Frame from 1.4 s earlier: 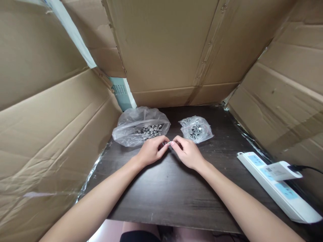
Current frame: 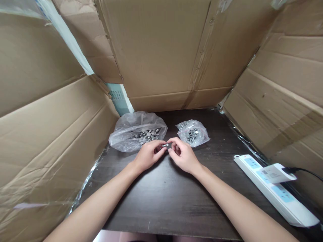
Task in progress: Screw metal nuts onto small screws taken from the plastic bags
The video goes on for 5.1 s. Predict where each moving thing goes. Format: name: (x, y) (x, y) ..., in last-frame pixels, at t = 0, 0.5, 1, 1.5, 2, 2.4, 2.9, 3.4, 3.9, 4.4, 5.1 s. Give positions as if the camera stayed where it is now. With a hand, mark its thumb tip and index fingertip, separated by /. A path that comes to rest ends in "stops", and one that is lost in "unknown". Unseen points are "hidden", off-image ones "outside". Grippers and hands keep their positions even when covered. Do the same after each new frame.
right hand: (170, 149)/(167, 145) (169, 149)/(166, 144) (169, 149)/(173, 154) (172, 148)/(172, 152) (172, 149)/(166, 142) (173, 150)/(167, 146) (168, 147)/(168, 151) (169, 150)/(167, 148) (175, 149)/(167, 149) (174, 151)/(166, 149) (174, 151)/(165, 143)

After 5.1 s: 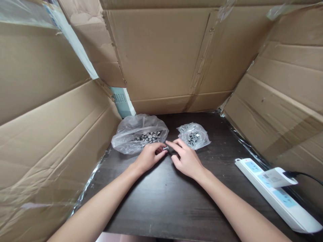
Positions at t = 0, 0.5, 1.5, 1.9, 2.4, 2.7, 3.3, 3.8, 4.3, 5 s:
right hand: (175, 153)/(166, 146) (174, 152)/(166, 145) (171, 150)/(169, 148) (172, 146)/(171, 151) (172, 145)/(172, 155) (173, 147)/(173, 152) (171, 146)/(173, 155) stops

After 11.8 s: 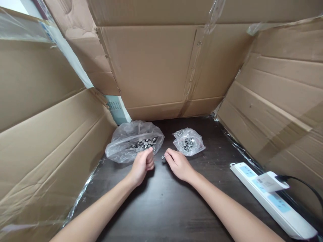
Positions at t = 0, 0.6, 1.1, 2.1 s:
left hand: (154, 148)/(145, 160) (164, 161)/(164, 150) (164, 160)/(164, 157) (163, 161)/(163, 157)

